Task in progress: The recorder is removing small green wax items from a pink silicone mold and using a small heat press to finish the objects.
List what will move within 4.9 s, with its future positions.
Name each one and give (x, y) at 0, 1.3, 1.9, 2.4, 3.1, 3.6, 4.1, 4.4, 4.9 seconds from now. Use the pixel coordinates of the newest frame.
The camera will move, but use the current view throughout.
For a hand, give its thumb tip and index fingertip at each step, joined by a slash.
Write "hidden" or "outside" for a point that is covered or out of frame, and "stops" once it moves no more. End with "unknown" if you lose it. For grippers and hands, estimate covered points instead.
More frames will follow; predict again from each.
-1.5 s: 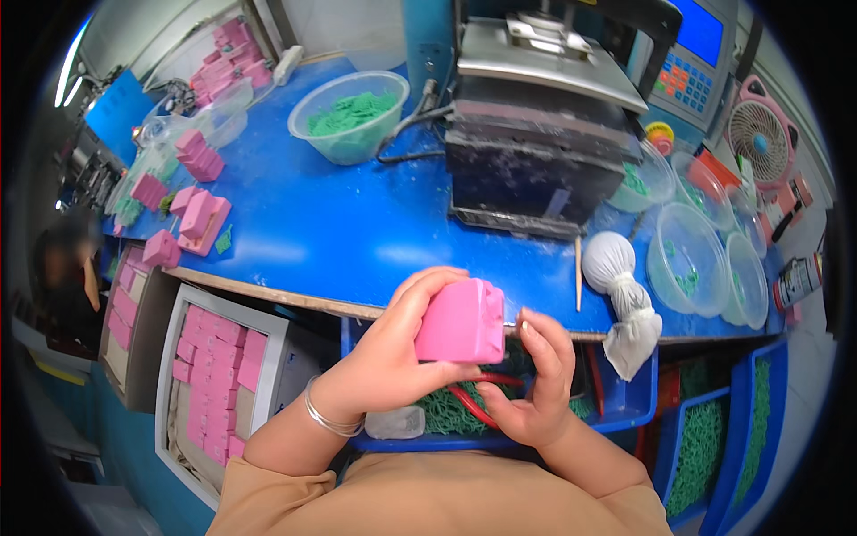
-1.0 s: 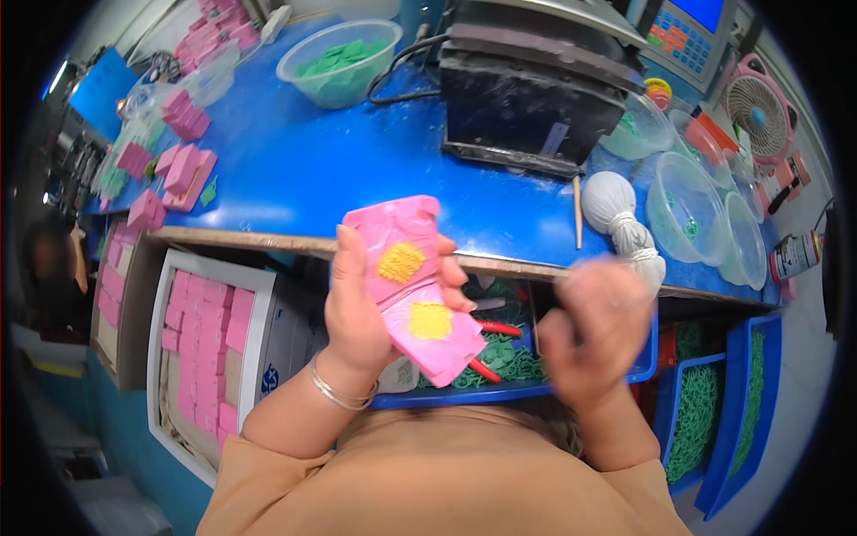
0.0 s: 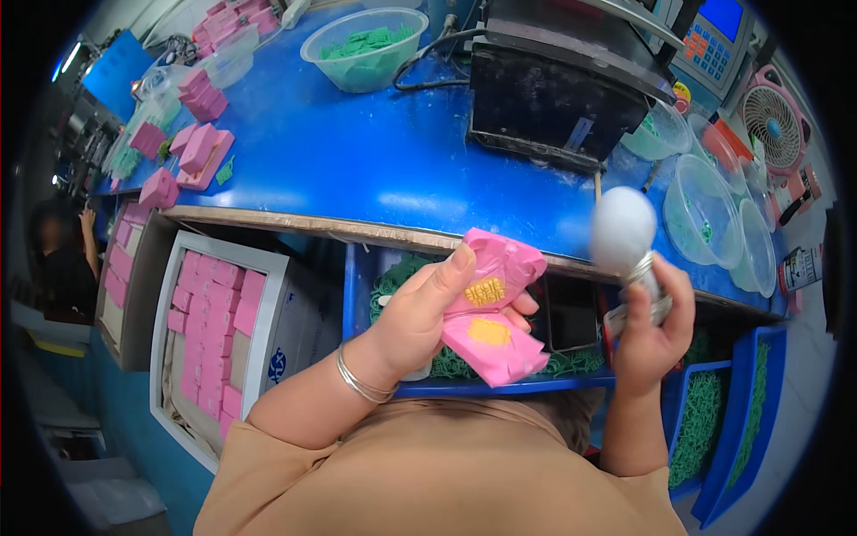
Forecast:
pink silicone mold: (490, 307) (428, 259) (368, 178) (446, 218) (532, 268) (612, 28) outside hidden hidden
pink silicone mold: hidden outside (568, 135) (424, 152) (432, 158) stops
white cloth powder pouch: (629, 251) (636, 225) stops
clear acrylic plate: (573, 51) (567, 54) (536, 209) (473, 308) (527, 303) (582, 146) (565, 56) (560, 61) (538, 62)
left hand: (458, 236)/(524, 264) (469, 333)/(459, 211) (454, 255)/(346, 94) (452, 206)/(414, 129) (514, 335)/(521, 268) (453, 201)/(421, 139) (453, 197)/(419, 129) (447, 198)/(423, 131) (441, 194)/(425, 131)
right hand: (619, 285)/(644, 259) (656, 86)/(596, 96) (608, 317)/(556, 224) (538, 380)/(493, 318) (523, 390)/(498, 349) (726, 250)/(632, 147) (654, 74)/(610, 86) (641, 73)/(592, 92) (646, 75)/(601, 99)

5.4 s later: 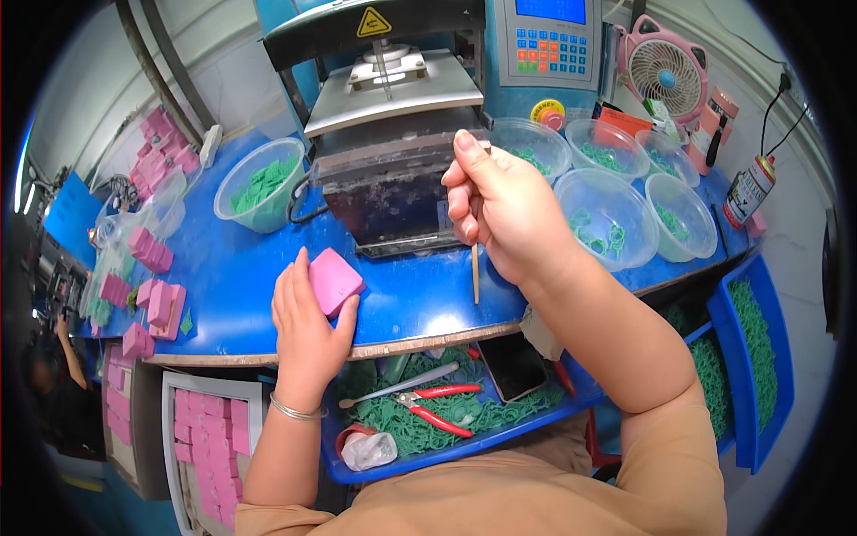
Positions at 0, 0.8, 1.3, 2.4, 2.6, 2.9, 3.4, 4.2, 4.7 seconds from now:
pink silicone mold: (333, 281) (234, 464) hidden hidden hidden hidden hidden hidden hidden
pink silicone mold: hidden hidden hidden (424, 388) (435, 381) (432, 380) (411, 377) (398, 426) (402, 413)
clear acrylic plate: (399, 153) (419, 129) stops
small green wax piece: hidden hidden hidden hidden hidden hidden (392, 384) (390, 413) (400, 398)
left hand: (348, 302)/(301, 253) (245, 469)/(228, 460) (248, 484)/(249, 477) (439, 474)/(400, 358) (416, 450)/(362, 339) (418, 435)/(380, 336) (382, 402)/(365, 354) (352, 357)/(410, 373) (351, 338)/(425, 359)
right hand: (463, 134)/(451, 180) (417, 445)/(421, 437) (417, 441)/(423, 434) (403, 408)/(430, 378) (431, 379)/(423, 376) (445, 369)/(406, 362) (474, 322)/(414, 333) (421, 402)/(392, 371) (443, 391)/(432, 368)

